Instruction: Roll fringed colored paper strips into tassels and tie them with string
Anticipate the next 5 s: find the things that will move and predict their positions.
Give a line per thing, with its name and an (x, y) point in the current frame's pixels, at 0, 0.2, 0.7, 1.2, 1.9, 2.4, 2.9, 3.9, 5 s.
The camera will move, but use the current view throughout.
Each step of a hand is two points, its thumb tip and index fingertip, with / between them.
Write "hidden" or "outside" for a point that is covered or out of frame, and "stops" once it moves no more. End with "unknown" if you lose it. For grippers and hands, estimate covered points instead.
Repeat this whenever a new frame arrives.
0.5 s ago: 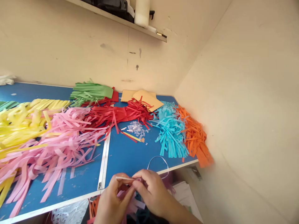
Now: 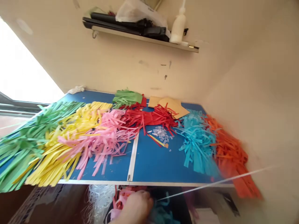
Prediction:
pink paper tassel: (122, 204) (128, 205) (140, 206) stops
white string: (210, 184) (213, 180) (221, 171) (228, 161) stops
yellow fringed paper sheet: hidden hidden (73, 130) (73, 130) (73, 130) (73, 130) (77, 131) hidden (159, 161)
left hand: (157, 212)/(152, 214) (140, 181)/(137, 182) (84, 127)/(81, 125) (74, 128)/(75, 128) (84, 129)/(82, 128) (81, 127)/(78, 125) (86, 127)/(84, 131) unknown

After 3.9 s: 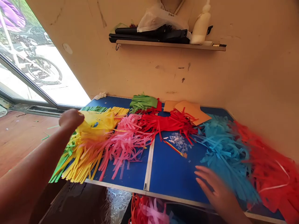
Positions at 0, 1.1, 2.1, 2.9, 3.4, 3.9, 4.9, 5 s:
yellow fringed paper sheet: hidden (179, 174) (177, 176) (175, 170) (175, 169) (177, 169) (175, 165) (175, 165)
right hand: (199, 181)/(194, 175) (245, 187)/(252, 175) (189, 189)/(181, 184) (184, 169)/(185, 172) (185, 169)/(186, 170) (186, 182)/(184, 173) (182, 164)/(186, 171) (183, 163)/(187, 169)

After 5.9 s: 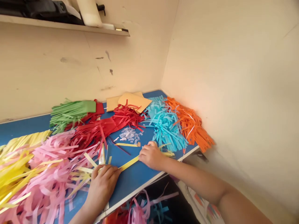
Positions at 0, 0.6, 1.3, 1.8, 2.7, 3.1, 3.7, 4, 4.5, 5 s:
yellow fringed paper sheet: (129, 164) (130, 166) (130, 165) (128, 165) (130, 165) (131, 162) (130, 189) (134, 199) (132, 204) (125, 208)
left hand: (117, 173)/(122, 170) (119, 169)/(116, 175) (125, 166)/(125, 168) (120, 170)/(123, 171) (119, 170)/(118, 173) (126, 170)/(129, 168) (117, 190)/(127, 182) (120, 199)/(128, 193) (128, 193)/(132, 185) (110, 195)/(116, 199)
right hand: (138, 158)/(140, 160) (140, 157)/(144, 157) (136, 158)/(139, 160) (133, 161)/(136, 164) (139, 157)/(142, 159) (135, 160)/(138, 162) (133, 184)/(136, 186) (127, 197)/(132, 194) (125, 190)/(129, 187) (140, 145)/(138, 147)

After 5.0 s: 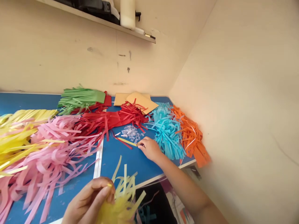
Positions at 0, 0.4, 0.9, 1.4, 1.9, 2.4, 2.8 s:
yellow fringed paper sheet: (119, 202) (123, 197) (126, 201) (125, 202) (124, 208) (125, 205) (124, 200)
small clear plastic piece: (138, 144) (135, 154) (130, 170) (129, 172) (130, 178) (130, 181) hidden
left hand: (108, 186)/(111, 191) (120, 174)/(121, 179) (126, 175)/(127, 179) (126, 176)/(128, 177) (126, 181)/(130, 184) (126, 186)/(127, 187) (126, 185)/(128, 187)
right hand: (140, 145)/(138, 146) (135, 155)/(132, 155) (131, 169)/(130, 168) (130, 176)/(132, 170) (130, 181)/(131, 176) (131, 183)/(130, 180) (135, 178)/(133, 182)

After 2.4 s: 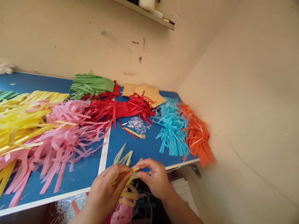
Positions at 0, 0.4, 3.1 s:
white string: (196, 142) (196, 142) (152, 167)
small clear plastic piece: (135, 169) hidden (126, 166)
left hand: (131, 173)/(132, 174) (131, 172)/(133, 174) (127, 171)/(124, 166)
right hand: (135, 171)/(135, 168) (141, 167)/(138, 170) (139, 163)/(136, 168)

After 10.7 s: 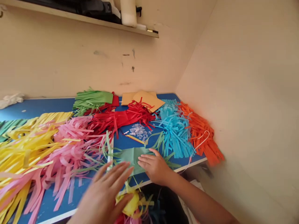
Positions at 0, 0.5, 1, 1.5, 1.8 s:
green fringed paper sheet: (132, 159) (136, 157) (136, 157) (138, 156) (136, 156)
right hand: (144, 170)/(137, 166) (145, 153)/(147, 156) (144, 153)/(147, 155) (151, 152)/(147, 148) (147, 161)/(141, 157)

